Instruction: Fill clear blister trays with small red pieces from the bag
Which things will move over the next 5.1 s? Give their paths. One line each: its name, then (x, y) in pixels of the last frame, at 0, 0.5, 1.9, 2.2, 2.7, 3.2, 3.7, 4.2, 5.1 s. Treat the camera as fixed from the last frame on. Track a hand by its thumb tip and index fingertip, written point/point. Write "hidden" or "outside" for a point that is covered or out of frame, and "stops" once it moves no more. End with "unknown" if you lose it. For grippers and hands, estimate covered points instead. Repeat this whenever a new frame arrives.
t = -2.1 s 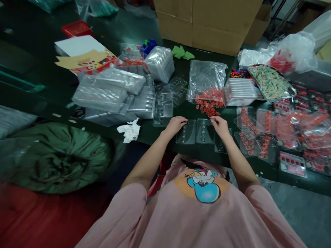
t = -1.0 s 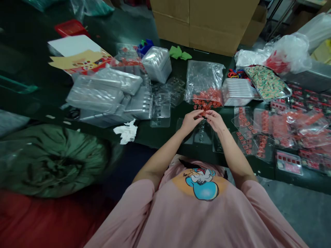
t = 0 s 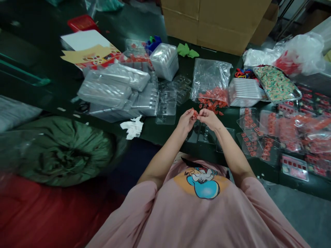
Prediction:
small red pieces: (197, 114) (197, 118) (200, 119) (209, 117) (209, 114) (208, 116) (201, 120) (213, 120) (201, 122)
left hand: (195, 110)/(193, 111) (186, 109)/(185, 108) (196, 118)/(194, 115) (196, 116)/(196, 113) (175, 95)/(171, 94) (123, 26)/(122, 20) (201, 122)/(202, 116) (187, 114)/(186, 111) (188, 117)/(186, 113)
right hand: (196, 118)/(200, 116) (203, 127)/(207, 123) (207, 120)/(209, 123) (209, 118)/(210, 118) (210, 116)/(209, 114) (209, 117)/(209, 116) (201, 120)/(204, 120) (213, 119)/(214, 119) (200, 121)/(201, 121)

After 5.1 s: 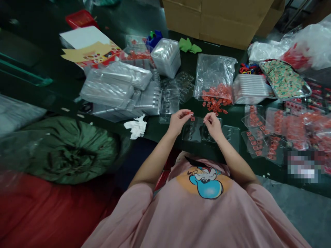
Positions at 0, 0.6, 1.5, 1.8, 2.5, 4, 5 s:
small red pieces: (206, 121) (204, 120) (200, 118) (199, 121) (199, 125) hidden hidden
small red pieces: hidden hidden hidden hidden hidden (224, 110) (203, 122)
left hand: (193, 116)/(190, 112) (194, 125)/(195, 124) (201, 122)/(202, 115) (200, 125)/(201, 119) (200, 128)/(200, 123) (195, 125)/(199, 119) (203, 126)/(203, 121)
right hand: (205, 120)/(205, 120) (199, 138)/(195, 135) (201, 120)/(201, 119) (200, 123)/(200, 122) (197, 125)/(200, 125) (224, 113)/(223, 109) (204, 127)/(204, 122)

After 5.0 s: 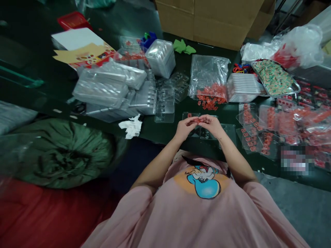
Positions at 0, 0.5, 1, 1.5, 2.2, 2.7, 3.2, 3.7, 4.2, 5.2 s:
small red pieces: (198, 120) (198, 124) (195, 127) (195, 124) (186, 121) (190, 125) (189, 123) stops
small red piece: hidden hidden hidden hidden hidden hidden hidden (215, 108) (197, 120) (189, 129)
left hand: (198, 124)/(198, 119) (198, 125)/(198, 123) (197, 126)/(195, 125) (198, 129)/(198, 120) (186, 122)/(188, 118) (190, 130)/(192, 128) (191, 131)/(193, 131) (191, 130)/(192, 131) (197, 123)/(197, 118) (190, 133)/(191, 133)
right hand: (198, 125)/(198, 120) (198, 128)/(198, 124) (195, 131)/(199, 127) (197, 123)/(198, 125) (203, 117)/(205, 118) (206, 119)/(207, 120) (198, 128)/(195, 127) (216, 111)/(215, 106) (199, 123)/(198, 119) (203, 126)/(202, 125)

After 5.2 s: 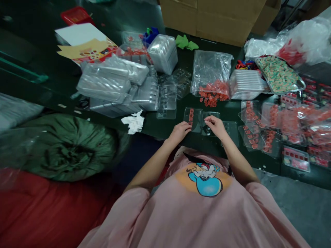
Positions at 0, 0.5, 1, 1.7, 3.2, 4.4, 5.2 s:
small red piece: hidden (213, 103) (206, 111) (210, 131) stops
small red pieces: hidden hidden hidden hidden (212, 104) (208, 117) (203, 118)
left hand: (191, 129)/(193, 129) (189, 125)/(190, 126) (205, 115)/(203, 109) (208, 132)/(212, 133) (208, 115)/(209, 110) (208, 115)/(205, 116) (203, 114)/(201, 114)
right hand: (205, 122)/(204, 122) (213, 107)/(212, 103) (208, 112)/(208, 109) (221, 119)/(219, 117) (212, 107)/(209, 105) (210, 119)/(211, 117) (226, 119)/(227, 119)

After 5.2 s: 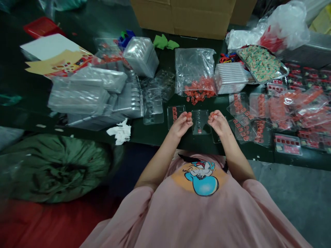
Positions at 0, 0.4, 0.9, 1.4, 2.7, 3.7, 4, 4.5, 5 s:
small red pieces: (189, 118) (198, 120) (199, 120) (213, 119) (201, 121) (198, 116) (200, 125) (198, 126) (197, 128)
small red piece: hidden hidden hidden hidden hidden hidden hidden (202, 99) (196, 107)
left hand: (189, 115)/(187, 115) (196, 121)/(194, 116) (198, 119)/(198, 115) (200, 124)/(202, 124) (202, 122)/(202, 118) (198, 117)/(198, 115) (201, 122)/(203, 121) (199, 124)/(201, 125) (196, 111)/(196, 105)
right hand: (212, 116)/(214, 116) (199, 126)/(195, 120) (200, 128)/(196, 119) (212, 121)/(208, 117) (202, 121)/(202, 121) (208, 116)/(207, 115) (210, 117)/(208, 117) (204, 103)/(200, 99) (197, 110)/(196, 107)

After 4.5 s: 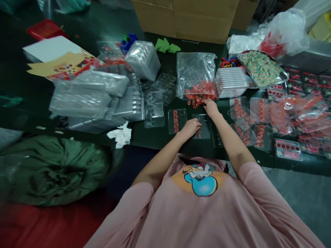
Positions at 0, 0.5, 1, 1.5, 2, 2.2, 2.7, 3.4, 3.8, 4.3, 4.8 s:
clear blister tray: (201, 127) (201, 127) (201, 127) (201, 127) (201, 127) (201, 127) (201, 127) (201, 127) (199, 129) (191, 132) (191, 132)
small red piece: (203, 103) (197, 111) (199, 113) (198, 124) (197, 124) (197, 125) (197, 125) (197, 125) hidden hidden hidden
small red piece: hidden hidden hidden hidden (195, 107) (194, 108) (197, 115) (198, 117) (198, 120) hidden hidden
left hand: (199, 127)/(201, 129) (197, 115)/(197, 109) (198, 115)/(199, 113) (198, 124)/(200, 124) (198, 125)/(199, 124) (195, 116)/(195, 113) (197, 115)/(196, 116) (197, 119)/(199, 117) (197, 119)/(199, 119) (188, 123)/(192, 122) (191, 120)/(193, 115)
right hand: (205, 107)/(201, 103) (198, 114)/(197, 112) (199, 115)/(200, 114) (203, 116)/(203, 114) (195, 110)/(194, 107) (193, 110)/(193, 108) (196, 118)/(198, 117) (202, 113)/(202, 112) (212, 114)/(210, 110) (211, 113)/(209, 113) (200, 106)/(199, 106)

